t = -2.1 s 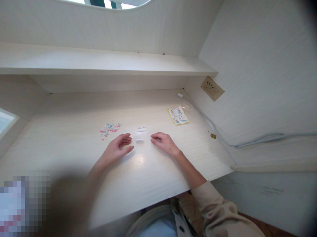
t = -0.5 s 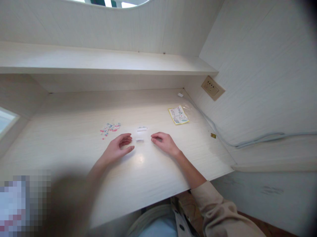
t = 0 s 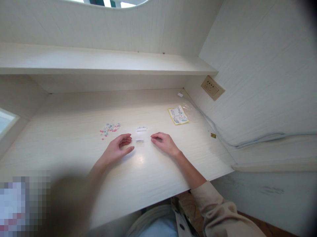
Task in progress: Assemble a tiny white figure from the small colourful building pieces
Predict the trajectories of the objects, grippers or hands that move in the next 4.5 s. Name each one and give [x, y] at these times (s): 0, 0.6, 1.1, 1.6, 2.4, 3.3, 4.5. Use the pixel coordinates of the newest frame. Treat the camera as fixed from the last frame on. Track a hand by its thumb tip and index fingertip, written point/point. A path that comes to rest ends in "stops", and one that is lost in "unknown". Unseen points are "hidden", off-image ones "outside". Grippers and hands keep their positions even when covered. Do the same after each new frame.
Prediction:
left hand: [133, 147]/[131, 136] [134, 147]/[131, 137] [134, 147]/[131, 136] [134, 147]/[131, 137] [134, 147]/[131, 137] [138, 131]/[139, 131] [137, 135]/[138, 134]
right hand: [153, 140]/[150, 138] [153, 140]/[150, 138] [153, 140]/[150, 138] [153, 140]/[150, 138] [153, 140]/[150, 138] [146, 130]/[145, 130] [145, 134]/[144, 135]

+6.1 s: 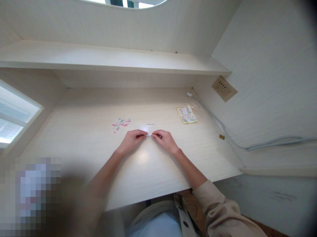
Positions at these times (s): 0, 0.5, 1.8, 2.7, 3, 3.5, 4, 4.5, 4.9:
left hand: [145, 137]/[148, 135] [145, 137]/[148, 136] [148, 136]/[150, 136] [147, 138]/[151, 137] [149, 137]/[150, 137] [148, 138]/[151, 136] [148, 138]/[151, 136] [141, 140]/[143, 131] [141, 127]/[141, 125]
right hand: [153, 136]/[151, 136] [153, 136]/[151, 135] [153, 137]/[149, 136] [152, 138]/[149, 137] [152, 137]/[149, 136] [151, 137]/[150, 135] [151, 138]/[150, 136] [157, 138]/[155, 132] [158, 127]/[156, 126]

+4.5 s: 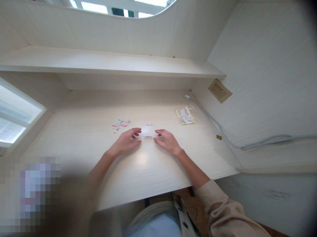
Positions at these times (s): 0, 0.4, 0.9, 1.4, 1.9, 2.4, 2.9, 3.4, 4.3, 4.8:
thin white brick strip with coloured marks: [151, 125] [151, 125] [150, 124] [149, 124] [148, 125] [149, 134] stops
left hand: [140, 140]/[142, 131] [140, 127]/[141, 126] [147, 125]/[148, 125] [147, 124]/[147, 125] [146, 125]/[147, 125] [145, 135]/[147, 134] stops
right hand: [155, 138]/[154, 132] [156, 128]/[155, 126] [152, 125]/[151, 125] [153, 125]/[151, 125] [152, 125]/[151, 125] [152, 135]/[151, 133] stops

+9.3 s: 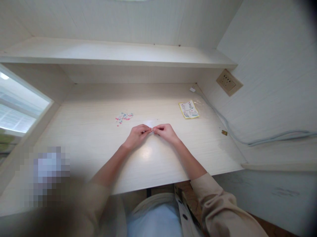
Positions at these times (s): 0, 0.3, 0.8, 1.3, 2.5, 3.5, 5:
right hand: [153, 130]/[152, 131] [152, 130]/[152, 131] [153, 127]/[153, 128] [153, 135]/[151, 125] [155, 136]/[153, 130] stops

